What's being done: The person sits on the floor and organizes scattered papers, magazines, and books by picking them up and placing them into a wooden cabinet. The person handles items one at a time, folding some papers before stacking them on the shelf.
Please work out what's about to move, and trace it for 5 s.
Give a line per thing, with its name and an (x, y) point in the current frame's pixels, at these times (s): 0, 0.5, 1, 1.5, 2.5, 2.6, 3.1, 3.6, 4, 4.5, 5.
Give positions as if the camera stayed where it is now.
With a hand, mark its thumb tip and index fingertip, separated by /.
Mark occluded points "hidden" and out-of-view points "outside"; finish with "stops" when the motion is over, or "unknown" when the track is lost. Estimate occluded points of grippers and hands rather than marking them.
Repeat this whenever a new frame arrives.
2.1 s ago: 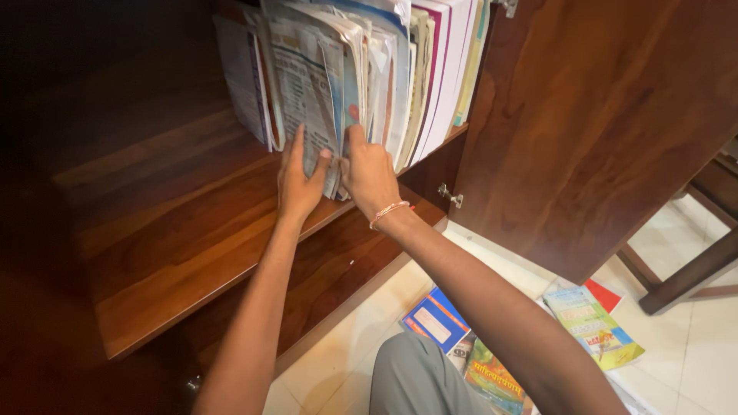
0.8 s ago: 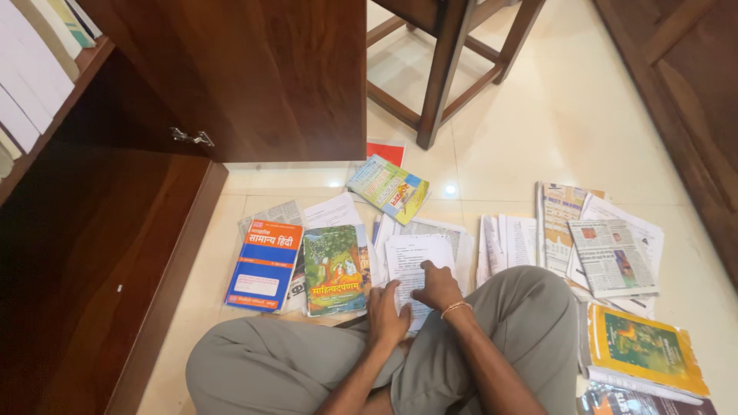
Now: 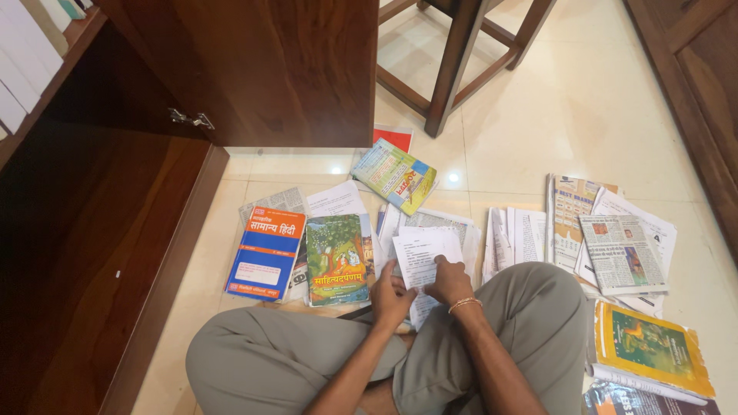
small white printed sheets: (429, 271) (410, 253) (277, 221) outside outside outside outside outside outside outside outside
left hand: (415, 292)/(401, 265) (390, 269)/(388, 259) (171, 294)/(156, 255) outside outside outside outside outside outside outside outside
right hand: (425, 291)/(439, 261) (415, 268)/(446, 230) (276, 281)/(287, 269) outside outside outside outside outside outside outside outside

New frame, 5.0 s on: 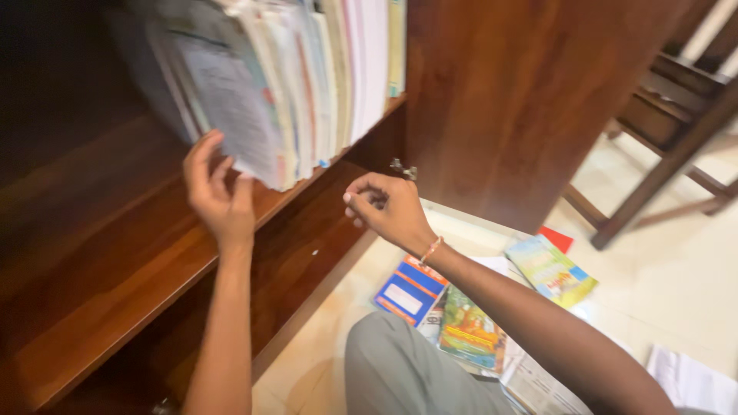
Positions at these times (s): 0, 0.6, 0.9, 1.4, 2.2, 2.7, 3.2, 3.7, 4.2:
folded newspaper with motorcycle ad: (542, 383) (542, 383) (542, 383) (564, 370) (520, 289) (386, 238) (206, 97) (241, 97) (240, 96)
left hand: (244, 173)/(221, 136) (516, 293)/(517, 267) (555, 374)/(550, 343) (551, 366)/(548, 341) (495, 297)/(487, 272) (354, 257)/(353, 241) (209, 133)/(128, 79) (274, 150)/(226, 99) (269, 164)/(225, 100)
right hand: (348, 195)/(349, 199) (588, 283)/(581, 280) (572, 387)/(586, 370) (546, 404)/(561, 356) (558, 334)/(571, 313) (457, 282)/(455, 279) (278, 130)/(281, 129) (264, 148)/(285, 142) (273, 184)/(296, 114)

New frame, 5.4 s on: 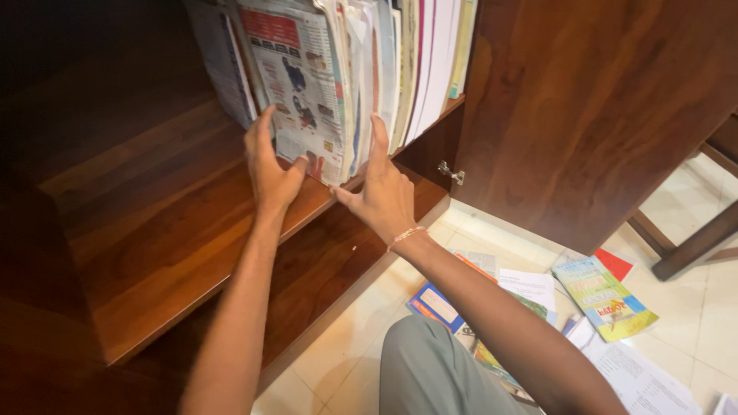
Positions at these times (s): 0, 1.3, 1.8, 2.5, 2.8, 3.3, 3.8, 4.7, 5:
folded newspaper with motorcycle ad: (297, 92) hidden hidden hidden (312, 109) hidden hidden hidden hidden
white printed question paper: (628, 375) (628, 375) (653, 403) (619, 321) (554, 295) (307, 105) (299, 87) (351, 147) (351, 147)
left hand: (303, 157)/(271, 104) (590, 395)/(591, 355) (599, 399)/(604, 370) (555, 322)/(557, 293) (471, 298)/(471, 266) (271, 148)/(234, 116) (313, 151)/(272, 96) (357, 209)/(343, 176) (539, 302)/(538, 268)
right hand: (335, 192)/(380, 113) outside/(603, 408) outside/(604, 405) (621, 380)/(622, 355) (571, 361)/(560, 353) (371, 175)/(377, 186) (348, 137)/(350, 135) (453, 225)/(456, 209) (609, 317)/(614, 307)

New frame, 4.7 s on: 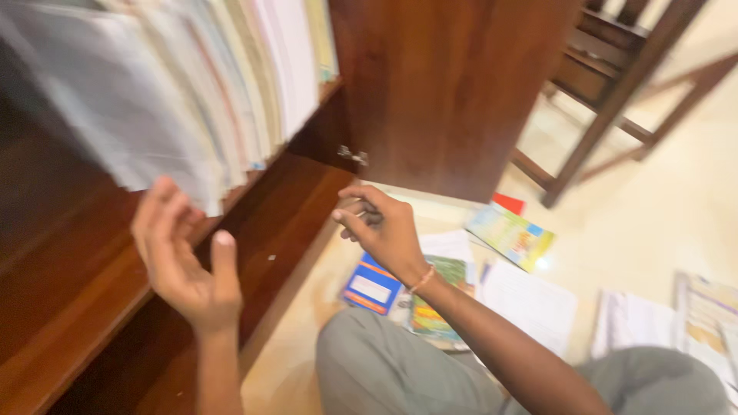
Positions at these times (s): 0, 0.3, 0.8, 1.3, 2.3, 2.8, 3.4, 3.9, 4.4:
white printed question booklet: (528, 309) (528, 309) (528, 309) (554, 309) (566, 264) (449, 284) (88, 122) (69, 115) (87, 121)
left hand: (219, 231)/(187, 200) (441, 266)/(433, 234) (499, 323)/(504, 294) (506, 307)/(501, 275) (504, 263)/(504, 252) (357, 251)/(350, 237) (177, 195)/(39, 155) (213, 201)/(96, 147) (212, 207)/(100, 151)
right hand: (341, 215)/(342, 198) (507, 257)/(509, 246) (528, 337)/(555, 321) (533, 339)/(559, 322) (533, 308)/(538, 276) (456, 315)/(452, 303) (208, 182)/(223, 196) (174, 160)/(193, 171) (189, 179)/(195, 172)

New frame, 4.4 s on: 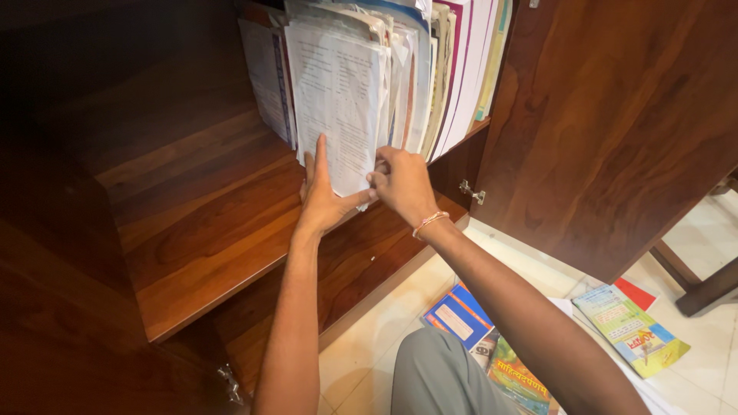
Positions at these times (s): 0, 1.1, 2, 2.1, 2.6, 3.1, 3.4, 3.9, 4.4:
white printed question booklet: (337, 113) (336, 104) (449, 156) stops
white exam booklet marked A: outside outside outside outside outside (681, 412) (689, 412) outside (632, 287)
left hand: (376, 197)/(316, 135) (371, 183)/(319, 123) (554, 263)/(547, 227) (603, 297)/(598, 267) (603, 404)/(609, 368) (611, 386)/(602, 349) (619, 378)/(616, 369) (649, 325)/(646, 318) (503, 258)/(477, 222)
right hand: (372, 170)/(377, 167) (386, 164)/(400, 159) (654, 287)/(632, 266) (679, 329)/(667, 309) outside outside outside (673, 407)/(685, 394) (567, 352)/(564, 358)

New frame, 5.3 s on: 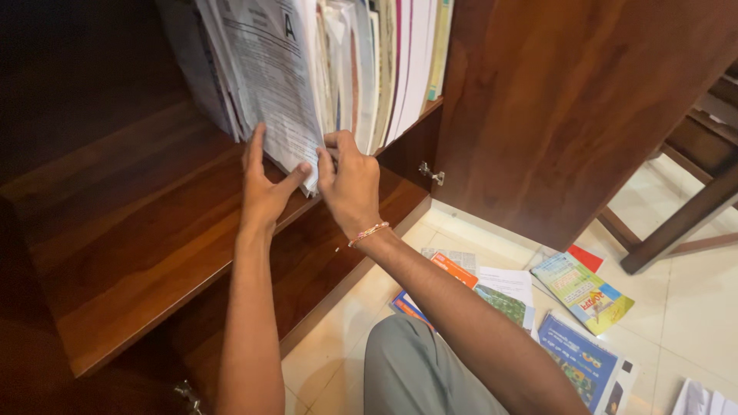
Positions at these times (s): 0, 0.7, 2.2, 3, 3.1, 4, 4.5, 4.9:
white exam booklet marked A: (277, 86) (266, 98) hidden hidden hidden hidden (296, 146) (296, 146)
folded newspaper with blue ad: (579, 363) (579, 363) (576, 385) (600, 374) (609, 373) (589, 357) (557, 326) (450, 254)
left hand: (311, 168)/(261, 123) (305, 165)/(270, 128) (552, 392)/(561, 364) (557, 377)/(559, 348) (554, 372)/(560, 343) (555, 347)/(555, 326) (528, 323)/(535, 315) (402, 254)/(403, 233)
right hand: (320, 148)/(328, 138) (313, 169)/(322, 167) (568, 399)/(597, 385) (608, 380)/(655, 371) (625, 380)/(666, 372) (608, 375)/(625, 343) (569, 373)/(566, 353) (473, 317)/(474, 310)

